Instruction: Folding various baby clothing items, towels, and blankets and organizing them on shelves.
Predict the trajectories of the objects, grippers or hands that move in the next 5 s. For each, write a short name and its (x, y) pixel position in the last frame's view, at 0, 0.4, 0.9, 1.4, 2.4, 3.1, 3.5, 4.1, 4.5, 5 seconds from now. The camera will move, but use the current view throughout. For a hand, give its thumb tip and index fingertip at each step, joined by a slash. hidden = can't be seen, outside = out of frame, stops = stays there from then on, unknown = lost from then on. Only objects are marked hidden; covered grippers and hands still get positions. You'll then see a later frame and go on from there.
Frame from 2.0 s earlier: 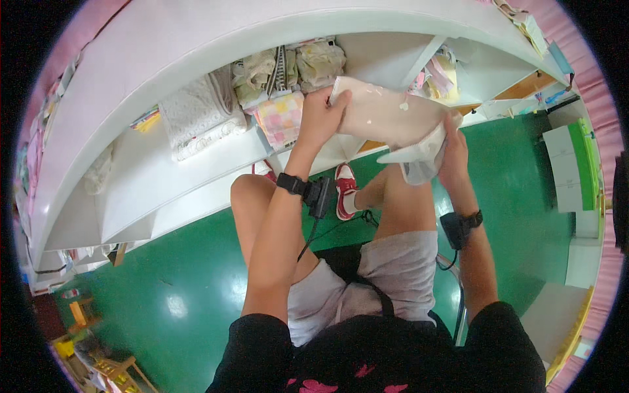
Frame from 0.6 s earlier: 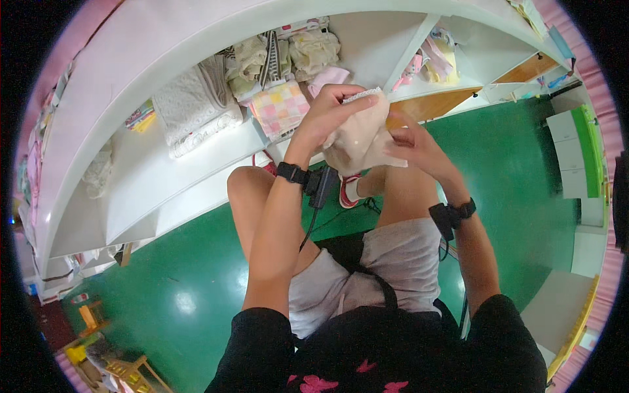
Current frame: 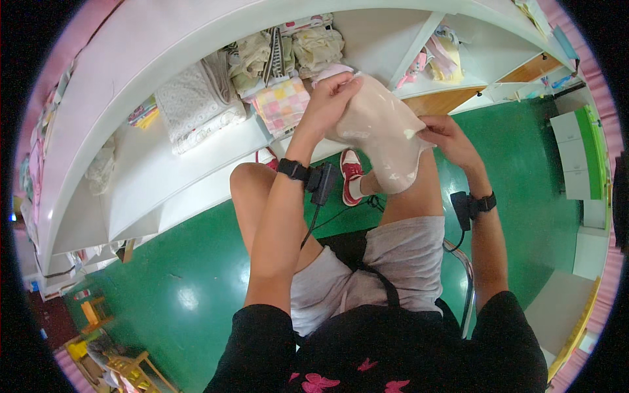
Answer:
beige patterned baby garment: (385, 130) (376, 137) (391, 139) (381, 119) (384, 114) (402, 128) (389, 141) (402, 117) (397, 131) (399, 118)
left hand: (361, 82)/(362, 89) (390, 107)/(395, 113) (390, 102)/(393, 108) (376, 88)/(377, 91) (372, 83)/(371, 83) (403, 118)/(392, 95) (398, 111)/(383, 112) (392, 100)/(390, 85) (396, 129)/(387, 119) (392, 125)/(385, 116)
right hand: (416, 135)/(407, 129) (413, 125)/(402, 115) (424, 128)/(418, 124) (397, 127)/(402, 118) (405, 131)/(408, 117) (415, 111)/(410, 102) (411, 122)/(405, 106) (427, 109)/(424, 96) (419, 121)/(417, 111) (417, 120)/(418, 113)

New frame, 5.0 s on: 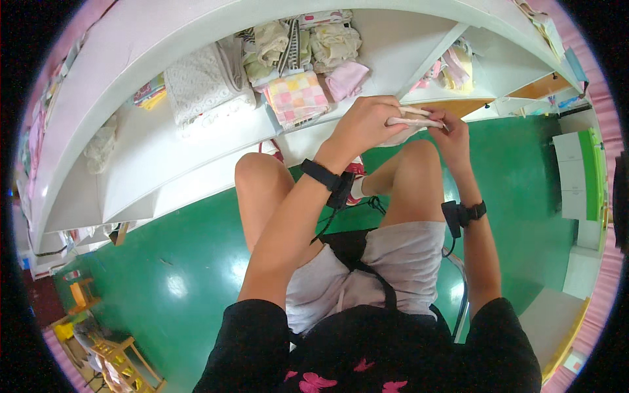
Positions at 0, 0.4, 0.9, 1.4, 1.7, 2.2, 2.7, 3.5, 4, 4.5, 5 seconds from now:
beige patterned baby garment: (411, 122) (405, 125) (400, 130) (387, 125) (395, 137) (400, 119) (406, 130) (320, 87) (316, 97) (284, 94) (280, 100)
left hand: (405, 128)/(398, 119) (400, 124)/(398, 114) (403, 112)/(389, 101) (393, 95)/(385, 84) (403, 118)/(397, 118) (390, 113)/(391, 106) (384, 95)/(393, 96) (303, 76)/(285, 55) (311, 89)/(308, 78) (334, 73)/(335, 66) (329, 70)/(330, 62)
right hand: (427, 126)/(429, 119) (428, 123)/(430, 113) (433, 120)/(434, 114) (399, 132)/(395, 117) (422, 116)/(412, 106) (422, 123)/(414, 113) (443, 125)/(428, 122) (340, 102)/(334, 99) (374, 126)/(369, 126) (515, 4)/(512, 6) unknown

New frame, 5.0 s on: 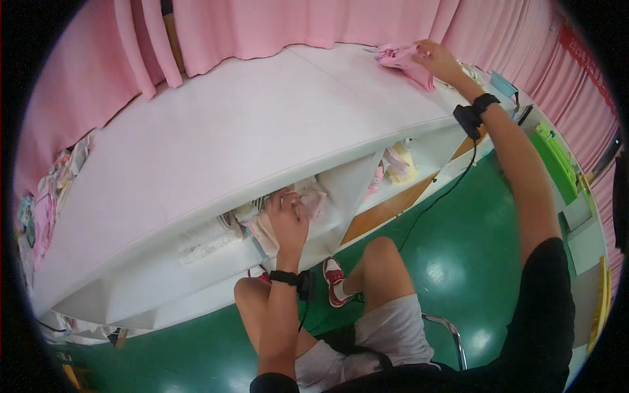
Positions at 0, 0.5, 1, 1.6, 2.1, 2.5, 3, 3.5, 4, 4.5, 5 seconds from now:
beige patterned baby garment: (263, 231) (281, 228) stops
pink leaf-print pants: (406, 63) (471, 110) (400, 196) (357, 285) (330, 314) (329, 324) (329, 315) (308, 317) (295, 315) (270, 328) (265, 336)
left hand: (297, 204)/(297, 198) (340, 217)/(337, 206) (354, 214)/(371, 209) (311, 255)/(306, 255) (242, 330)/(236, 324) (295, 318)/(281, 296) (290, 332)/(281, 322) (301, 334)/(289, 288) (249, 314)/(243, 303) (221, 316)/(211, 296) (217, 332)/(203, 315)
right hand: (413, 55)/(416, 52) (535, 108)/(545, 84) (391, 282)/(382, 267) (418, 332)/(418, 326) (437, 333)/(448, 323) (383, 288)/(379, 278) (322, 276)/(312, 277) (322, 345)/(299, 333) (318, 307)/(303, 281) (301, 345)/(290, 321) (303, 360)/(293, 332)

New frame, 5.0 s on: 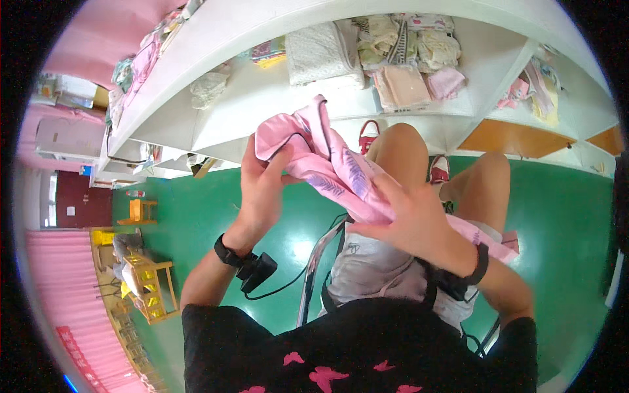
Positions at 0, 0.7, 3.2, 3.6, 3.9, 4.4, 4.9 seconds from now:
pink leaf-print pants: (334, 167) (380, 198) (337, 164) (341, 142) (394, 39) (404, 82) (438, 95)
left hand: (286, 147)/(281, 129) (320, 209)/(328, 194) (221, 143)/(210, 129) (200, 110)/(188, 97) (211, 43)/(197, 35) (280, 53)/(280, 36) (304, 46)/(307, 34)
right hand: (361, 218)/(367, 180) (378, 234)/(366, 221) (447, 200)/(450, 181) (478, 181)/(477, 160) (562, 95)/(561, 78) (556, 113)/(548, 113) (572, 146)/(566, 145)

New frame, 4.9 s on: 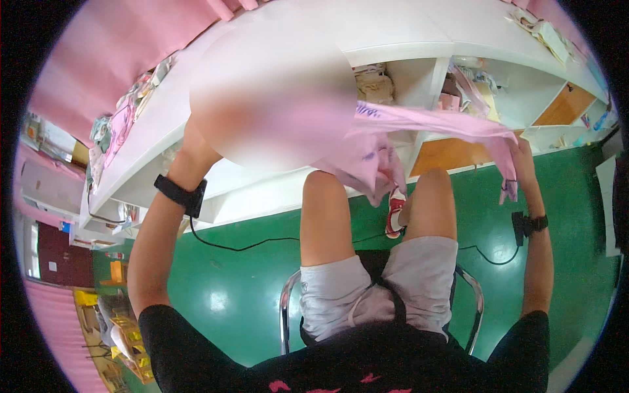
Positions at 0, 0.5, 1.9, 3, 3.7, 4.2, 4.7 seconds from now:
pink leaf-print pants: (364, 138) (354, 228) (353, 287) (353, 280) (349, 245) (346, 237) (344, 225)
left hand: (249, 120)/(250, 111) (260, 271)/(275, 257) (310, 193)/(303, 191) (350, 203)/(351, 180) (374, 325)/(365, 295) (325, 315)/(311, 309) (327, 326)/(311, 326)
right hand: (510, 138)/(505, 140) (519, 237)/(526, 239) (581, 199)/(579, 187) (584, 186)/(584, 170) (389, 90)/(390, 82) (360, 107)/(363, 100) (347, 124)/(349, 113)

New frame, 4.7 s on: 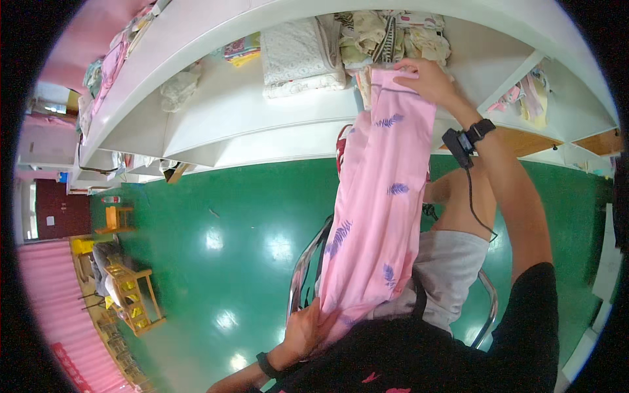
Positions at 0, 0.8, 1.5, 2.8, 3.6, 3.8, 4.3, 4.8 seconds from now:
pink leaf-print pants: (378, 201) (384, 218) (423, 250) (373, 231) (400, 217) (402, 215) (370, 215) (371, 215)
left hand: (339, 311)/(321, 308) (351, 323)/(354, 292) (329, 310)/(338, 278) (258, 248)/(254, 233) (328, 195)/(344, 209) (325, 182)/(348, 195) (225, 181)/(245, 169) (235, 178)/(250, 168)
right hand: (396, 79)/(399, 66) (415, 122)/(405, 119) (502, 205)/(501, 191) (489, 177)/(491, 174) (492, 184)/(491, 174) stops

